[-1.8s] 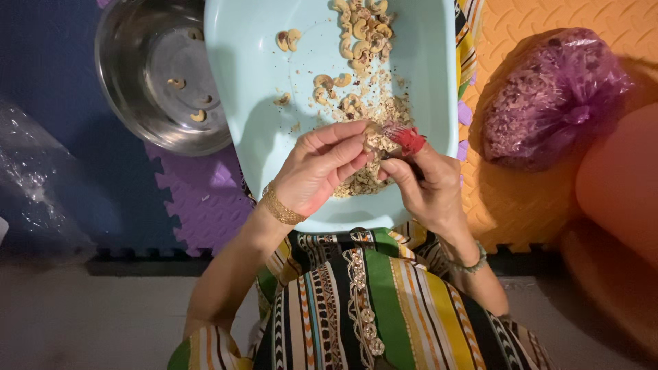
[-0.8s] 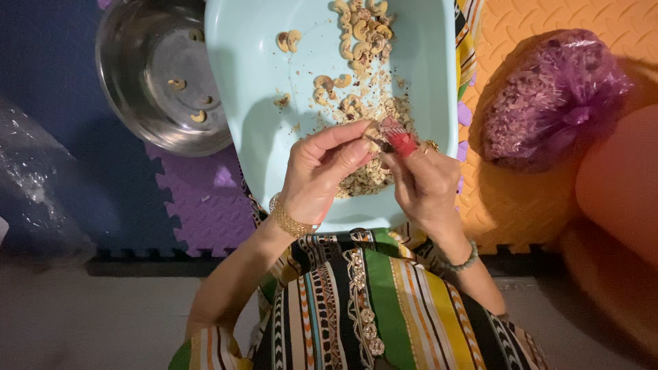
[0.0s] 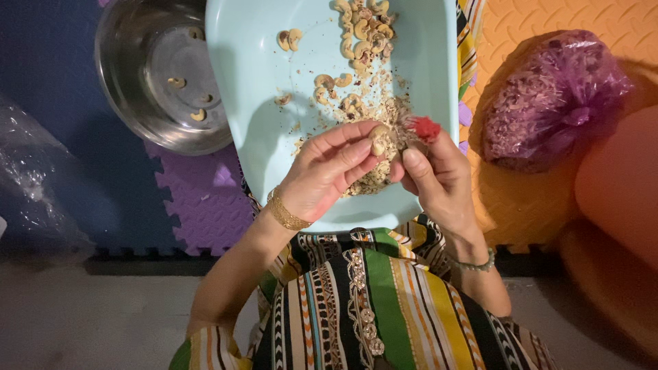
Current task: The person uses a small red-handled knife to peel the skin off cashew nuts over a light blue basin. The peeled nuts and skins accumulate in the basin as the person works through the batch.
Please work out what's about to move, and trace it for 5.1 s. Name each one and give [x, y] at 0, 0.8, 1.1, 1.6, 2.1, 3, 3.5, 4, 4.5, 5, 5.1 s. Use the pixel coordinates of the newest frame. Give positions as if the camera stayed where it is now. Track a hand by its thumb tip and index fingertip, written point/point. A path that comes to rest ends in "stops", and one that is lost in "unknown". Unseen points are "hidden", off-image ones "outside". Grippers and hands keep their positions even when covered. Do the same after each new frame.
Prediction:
small peeling knife: [405, 144] [391, 155] [390, 153] [388, 150] [387, 151] [390, 149] [392, 145] [389, 147] [398, 142] [395, 154] [394, 154]
right hand: [408, 151]/[401, 118] [394, 168]/[391, 150] [392, 163]/[388, 148] [391, 155]/[388, 138] [406, 150]/[390, 144] [393, 161]/[389, 161] [401, 151]/[391, 144] [396, 152]/[389, 142] [397, 144]/[383, 146] [398, 158]/[388, 140] [399, 160]/[389, 137]

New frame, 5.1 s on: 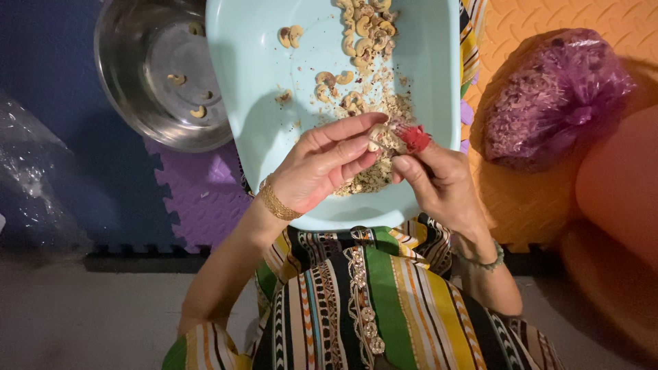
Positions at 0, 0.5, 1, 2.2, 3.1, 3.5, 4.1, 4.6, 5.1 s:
small peeling knife: [395, 152] [392, 153] [390, 152] [410, 144] [395, 154] stops
right hand: [400, 159]/[390, 135] [397, 158]/[388, 137] [393, 161]/[391, 143] [418, 148]/[408, 142] [398, 160]/[390, 138] [395, 163]/[390, 147] [400, 161]/[393, 139] [406, 151]/[396, 149] [414, 148]/[397, 147]

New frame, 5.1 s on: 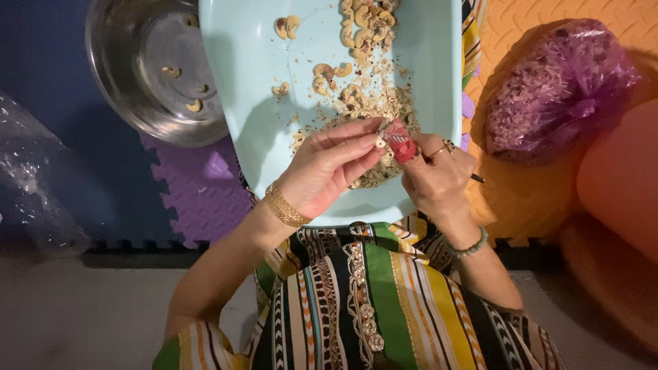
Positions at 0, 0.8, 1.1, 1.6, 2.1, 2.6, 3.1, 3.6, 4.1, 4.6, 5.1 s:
small peeling knife: [392, 147] [399, 144] [395, 143] [397, 142] [398, 145] [416, 134] [416, 138] [404, 144] [404, 143] [400, 147] [397, 148]
right hand: [415, 142]/[397, 141] [402, 154]/[400, 141] [404, 150]/[395, 138] [408, 146]/[394, 131] [417, 140]/[401, 138] [425, 138]/[410, 147] [423, 141]/[406, 126] [409, 151]/[394, 140] [412, 155]/[399, 138] [401, 158]/[398, 129] [396, 160]/[402, 133]

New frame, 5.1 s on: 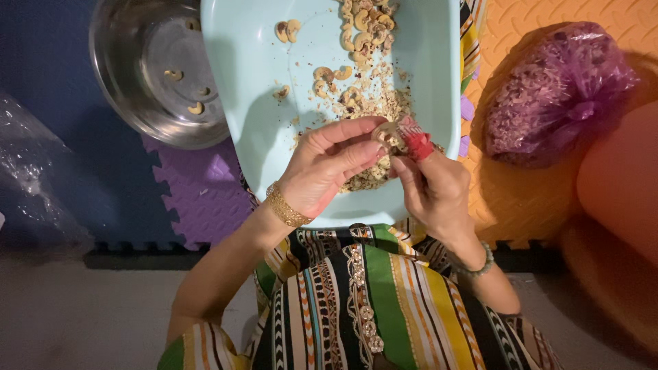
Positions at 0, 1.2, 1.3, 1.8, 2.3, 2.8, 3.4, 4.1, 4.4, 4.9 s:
small peeling knife: [397, 150] [391, 147] [388, 150] [390, 142] [387, 139] [389, 140] [390, 140] [393, 144] [396, 142] [399, 163]
cashew nut: [381, 137] [367, 122] [365, 122] [367, 122] [364, 124] [364, 123] [366, 126] [369, 131] [375, 134] [368, 140]
left hand: [373, 149]/[381, 126] [358, 125]/[372, 106] [355, 119]/[372, 103] [354, 120]/[366, 101] [365, 135]/[371, 107] [365, 145]/[370, 104] [363, 146]/[369, 110] [358, 135]/[370, 113] [363, 131]/[373, 117] [360, 128]/[375, 114]
right hand: [395, 162]/[401, 135] [399, 158]/[382, 144] [394, 160]/[375, 157] [395, 152]/[382, 126] [395, 148]/[376, 132] [395, 147]/[380, 125] [394, 151]/[381, 123] [372, 148]/[379, 129] [373, 152]/[379, 128] [389, 142]/[386, 146]

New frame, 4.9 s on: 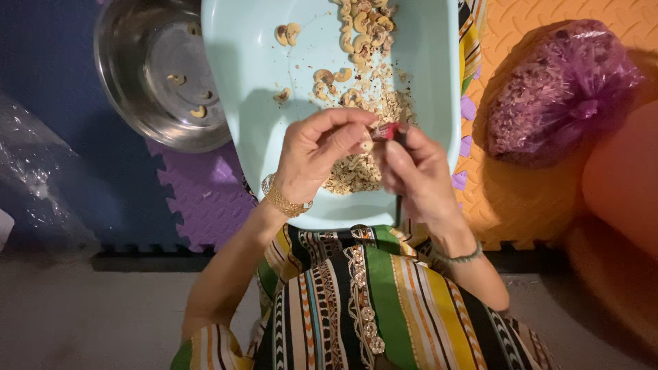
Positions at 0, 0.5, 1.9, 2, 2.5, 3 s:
small peeling knife: [399, 164] [381, 154] stops
left hand: [359, 130]/[374, 116] [359, 139]/[366, 121] [358, 150]/[371, 129] [357, 154]/[368, 129] [352, 156]/[358, 136] [349, 147]/[360, 123]
right hand: [389, 144]/[386, 148] [387, 162]/[373, 137] [388, 167]/[372, 144] [389, 168]/[373, 145] [390, 172]/[374, 147] [389, 167]/[373, 144]

